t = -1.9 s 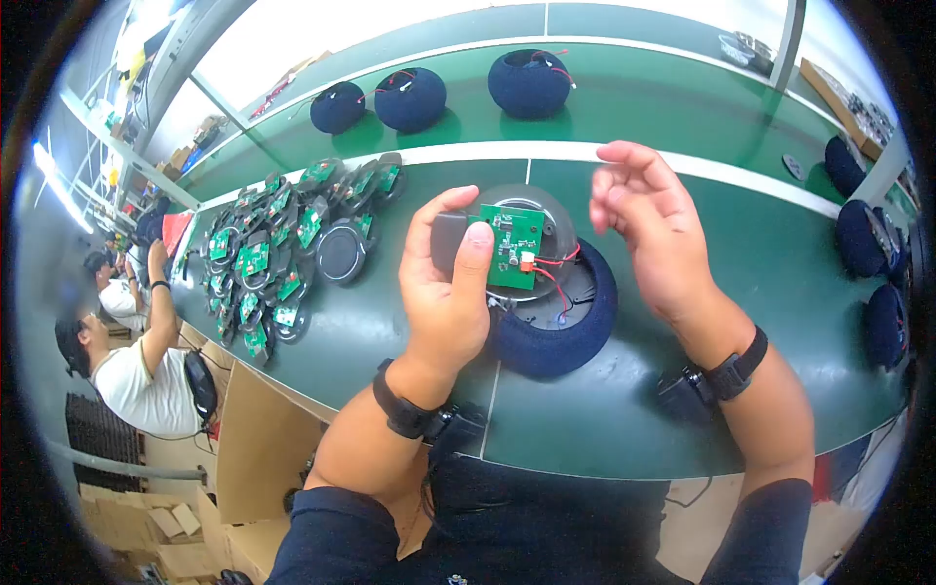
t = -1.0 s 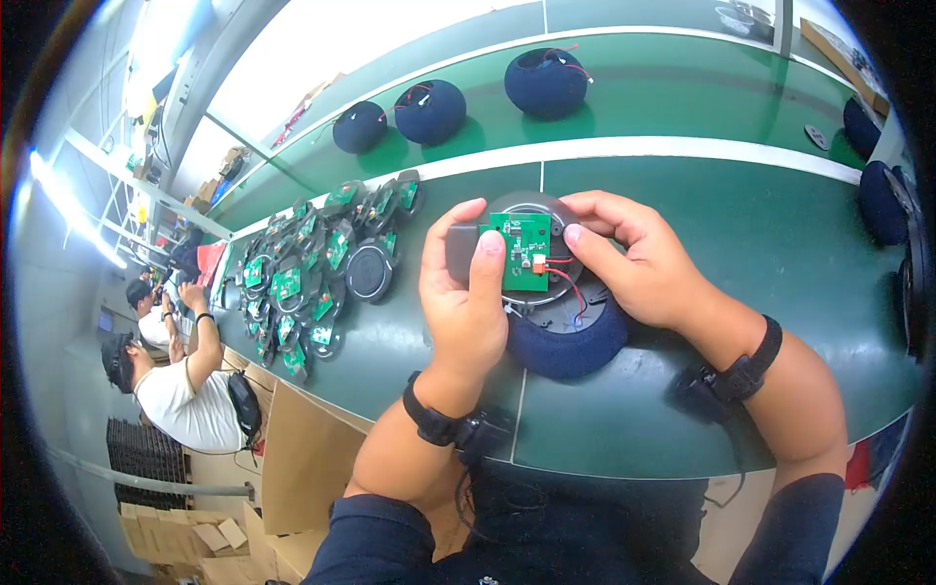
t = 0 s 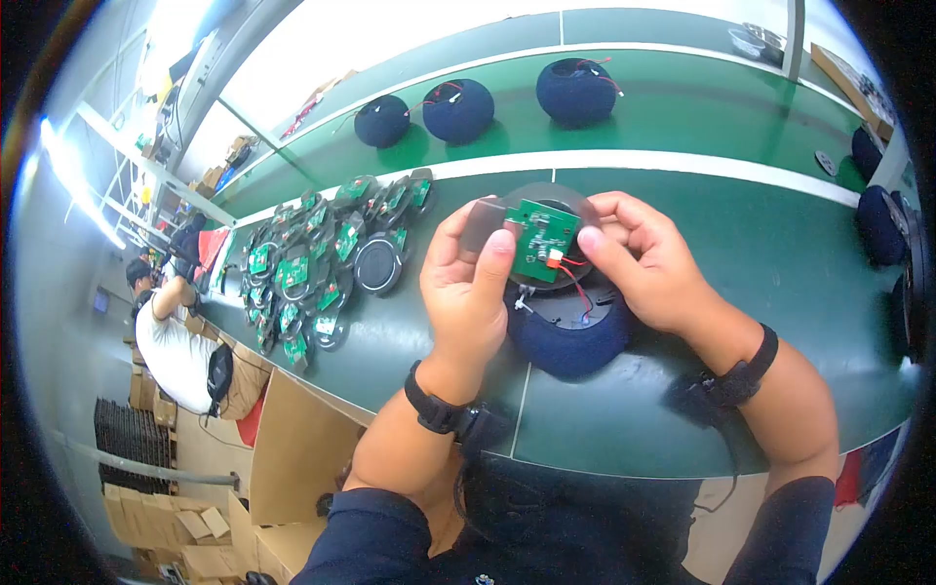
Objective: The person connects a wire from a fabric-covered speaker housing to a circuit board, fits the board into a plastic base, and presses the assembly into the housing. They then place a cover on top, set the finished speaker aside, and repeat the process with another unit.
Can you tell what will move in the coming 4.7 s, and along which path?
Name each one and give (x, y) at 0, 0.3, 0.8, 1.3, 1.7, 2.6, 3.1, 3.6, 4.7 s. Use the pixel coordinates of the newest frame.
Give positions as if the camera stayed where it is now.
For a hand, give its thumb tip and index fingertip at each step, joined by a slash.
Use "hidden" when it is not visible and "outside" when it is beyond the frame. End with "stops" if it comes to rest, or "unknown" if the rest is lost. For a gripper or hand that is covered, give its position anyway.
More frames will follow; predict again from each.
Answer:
black round base with green circuit board: (538, 238) (551, 226) (579, 217) (572, 217) (577, 214) (571, 223) (547, 278) (539, 293) (566, 299)
navy fabric speaker housing: (570, 322) (570, 322) (560, 312) (569, 310) (575, 308) (567, 307) (548, 320) (555, 342) (570, 321)
small grey cover disc: hidden hidden hidden hidden hidden hidden (566, 267) (565, 280) (577, 286)
left hand: (505, 241)/(486, 196) (475, 220)/(495, 195) (537, 261)/(540, 242) (542, 263)/(537, 250) (541, 288)/(537, 272) (532, 295)/(531, 251) (512, 280)/(524, 228) (536, 297)/(532, 264) (564, 273)/(561, 255)
right hand: (585, 235)/(565, 222) (596, 238)/(587, 194) (622, 237)/(639, 183) (614, 237)/(634, 187) (613, 240)/(634, 193) (600, 249)/(617, 203) (557, 326)/(572, 264) (548, 332)/(557, 201) (548, 327)/(570, 194)

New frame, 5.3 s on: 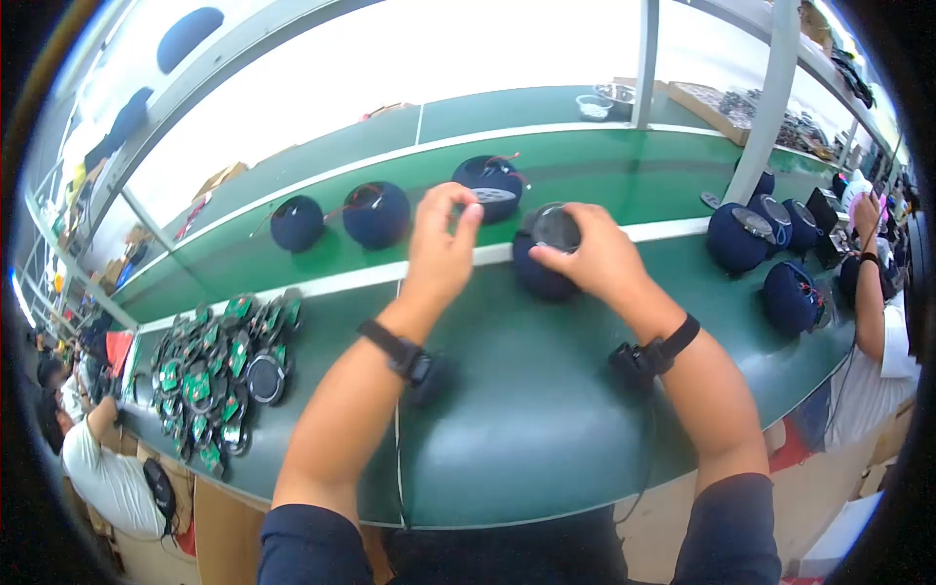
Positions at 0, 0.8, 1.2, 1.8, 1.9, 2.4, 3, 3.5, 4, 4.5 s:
black round base with green circuit board: (554, 230) (627, 155) (648, 169) stops
navy fabric speaker housing: (550, 260) (623, 175) (645, 189) stops
small grey cover disc: (493, 195) (574, 220) stops
navy fabric speaker housing: (488, 181) (488, 181) (502, 187) (520, 244) (527, 255) stops
navy fabric speaker housing: (376, 215) (376, 215) (395, 209) (438, 265) (435, 274) stops
navy fabric speaker housing: (297, 224) (297, 224) (297, 224) (297, 224) (297, 224) (322, 217) (329, 276) (363, 412) (396, 417) (396, 417)
black round base with green circuit board: (265, 377) (265, 377) (265, 377) (265, 377) (265, 377) (265, 377) (265, 377) (265, 377) (259, 371) (277, 361)
left hand: (473, 208)/(469, 201) (557, 217)/(546, 225) (408, 233)/(385, 196) (416, 310)/(408, 266) (403, 299)/(388, 258) (326, 242)/(305, 211) (318, 324)/(297, 284) (334, 471)/(307, 427) (292, 413)/(267, 376) (242, 383)/(247, 367)
right hand: (540, 253)/(567, 211) (613, 169)/(631, 143) (497, 222)/(498, 172) (527, 287)/(515, 230) (538, 304)/(523, 247) (528, 305)/(518, 250) (487, 428)/(454, 384) (397, 457)/(365, 402) (387, 448)/(392, 416) (383, 436)/(384, 416)

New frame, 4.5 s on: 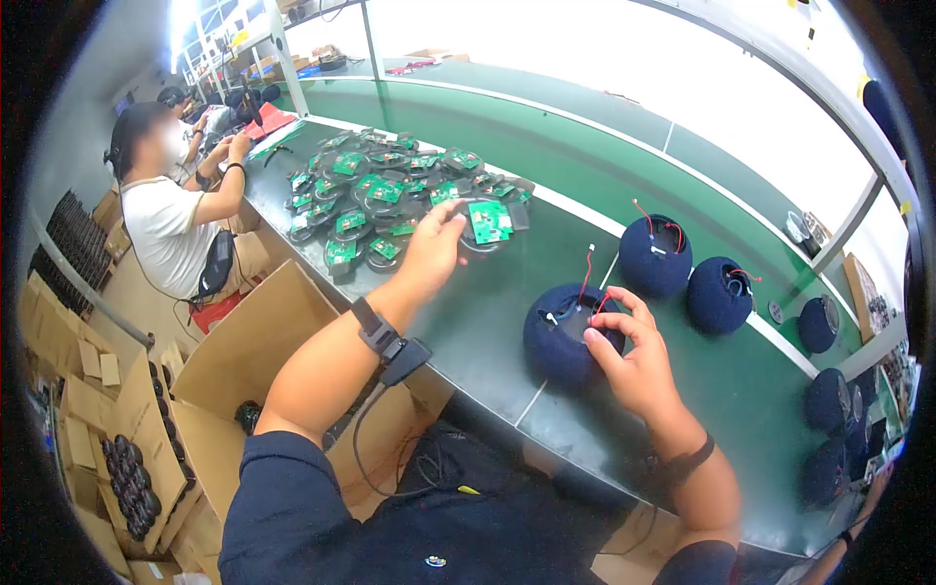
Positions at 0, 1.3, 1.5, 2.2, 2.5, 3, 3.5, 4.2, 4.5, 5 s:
black round base with green circuit board: (486, 224) (574, 241) (576, 252) (580, 270) (582, 275) (589, 284) (580, 269) (580, 272) (574, 271) (619, 346)
left hand: (461, 216)/(472, 208) (574, 226)/(559, 185) (579, 236)/(569, 192) (610, 268)/(600, 209) (616, 276)/(607, 217) (620, 294)/(622, 235) (615, 275)/(611, 219) (615, 282)/(605, 229) (607, 275)/(592, 223) (611, 359)/(620, 330)
right hand: (589, 340)/(594, 327) (605, 303)/(599, 296) (616, 298)/(600, 293) (622, 318)/(628, 311) (630, 318)/(632, 311) (631, 328)/(630, 330) (625, 314)/(622, 316) (622, 312)/(621, 311) (617, 316)/(621, 306) (616, 351)/(635, 301)

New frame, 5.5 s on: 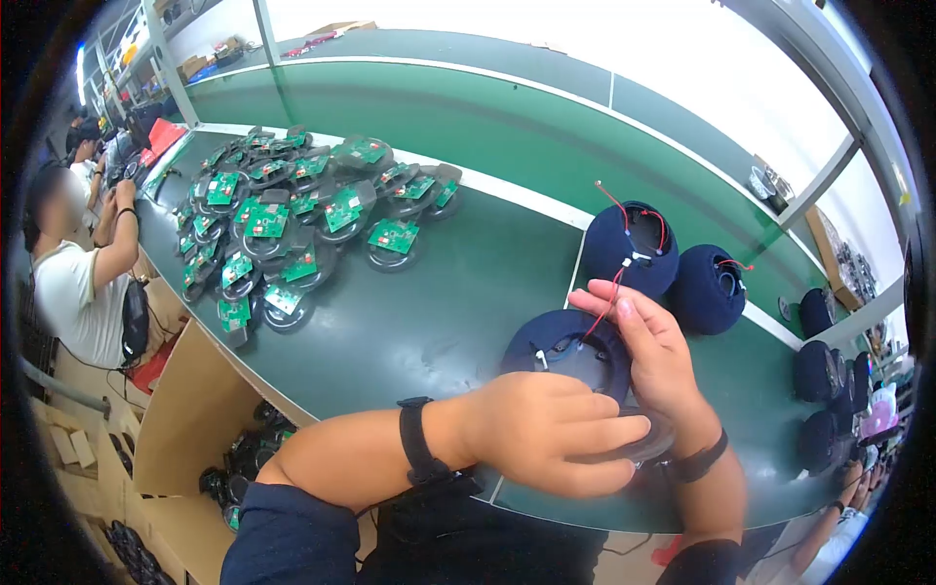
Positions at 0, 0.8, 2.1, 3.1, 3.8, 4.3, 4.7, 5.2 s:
black round base with green circuit board: (641, 436) (570, 316) (588, 330) (592, 327) stops
left hand: (601, 466)/(611, 464) (557, 319)/(543, 258) (577, 339)/(562, 275) (586, 337)/(574, 270) (590, 333)/(571, 269) (594, 336)/(578, 272) (590, 331)/(573, 267) (588, 330)/(575, 266)
right hand: (627, 301)/(594, 288) (645, 340)/(641, 329) (622, 364)/(625, 353) (616, 364)/(621, 360) (616, 353)/(611, 354) stops

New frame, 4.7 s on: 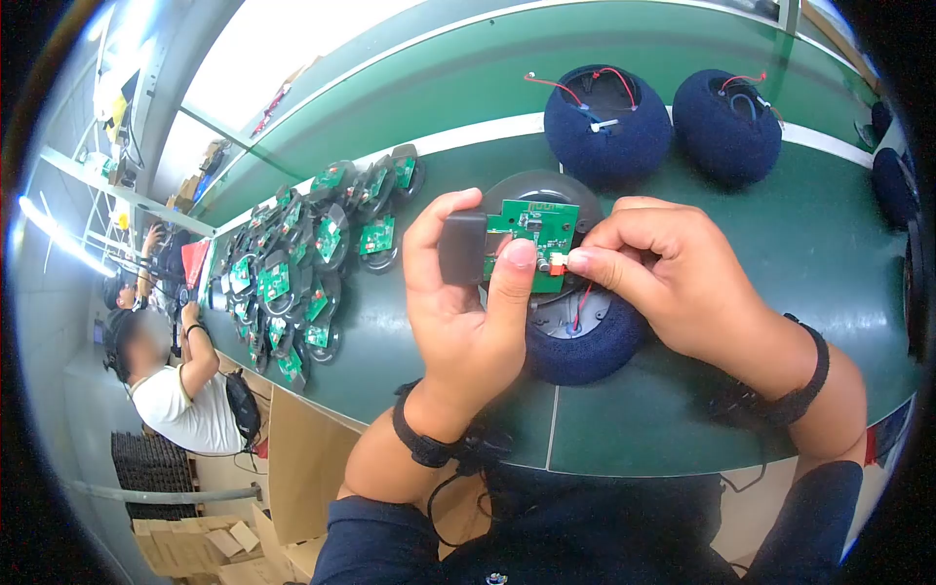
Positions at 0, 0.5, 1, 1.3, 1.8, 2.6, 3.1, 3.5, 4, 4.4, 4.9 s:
black round base with green circuit board: (528, 240) (531, 242) (531, 245) (531, 247) (537, 245) (530, 243) (540, 243) (526, 233) (534, 234) (544, 234) (561, 223)
left hand: (531, 253)/(469, 191) (528, 253)/(467, 190) (532, 260)/(468, 196) (525, 259)/(466, 196) (523, 258)/(453, 196) (521, 252)/(457, 194) (535, 250)/(471, 193) (521, 234)/(459, 177) (502, 222)/(487, 177) (509, 241)/(478, 167) (546, 281)/(529, 220)
right hand: (584, 266)/(592, 271) (588, 271)/(598, 267) (581, 275)/(590, 272) (585, 277)/(589, 272) (588, 275)/(594, 265) (584, 273)/(584, 269) (579, 272)/(587, 274) (585, 244)/(586, 258) (589, 218)/(583, 177) (585, 237)/(587, 153) (597, 244)/(579, 156)

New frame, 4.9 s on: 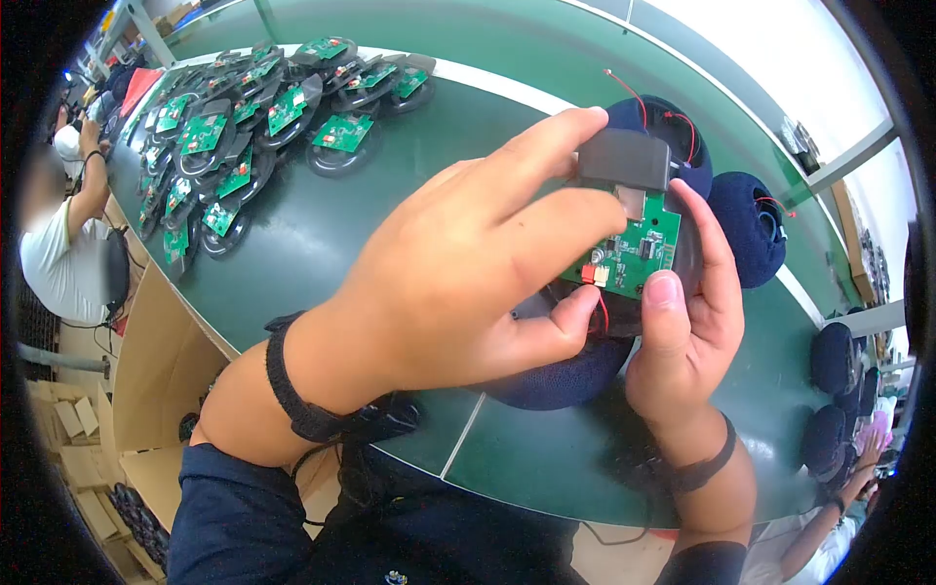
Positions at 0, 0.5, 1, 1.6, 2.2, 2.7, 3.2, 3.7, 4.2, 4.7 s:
black round base with green circuit board: (626, 238) (648, 241) (658, 237) (604, 237) (592, 262) (594, 240) (592, 224) (632, 253) (631, 257) (629, 263)
left hand: (566, 288)/(609, 216) (559, 290)/(603, 260) (570, 288)/(617, 247) (560, 224)/(550, 142) (550, 245)/(512, 196) (542, 246)/(477, 235) (533, 192)/(524, 138) (553, 238)/(577, 182) (560, 291)/(604, 247) (566, 304)/(599, 267)
right hand: (654, 281)/(669, 184) (674, 296)/(688, 191) (689, 296)/(700, 185) (672, 258)/(672, 180) (654, 264)/(658, 185) (656, 268)/(657, 198) (620, 315)/(663, 200) (611, 328)/(686, 217) (608, 324)/(680, 231) (622, 342)/(671, 245)

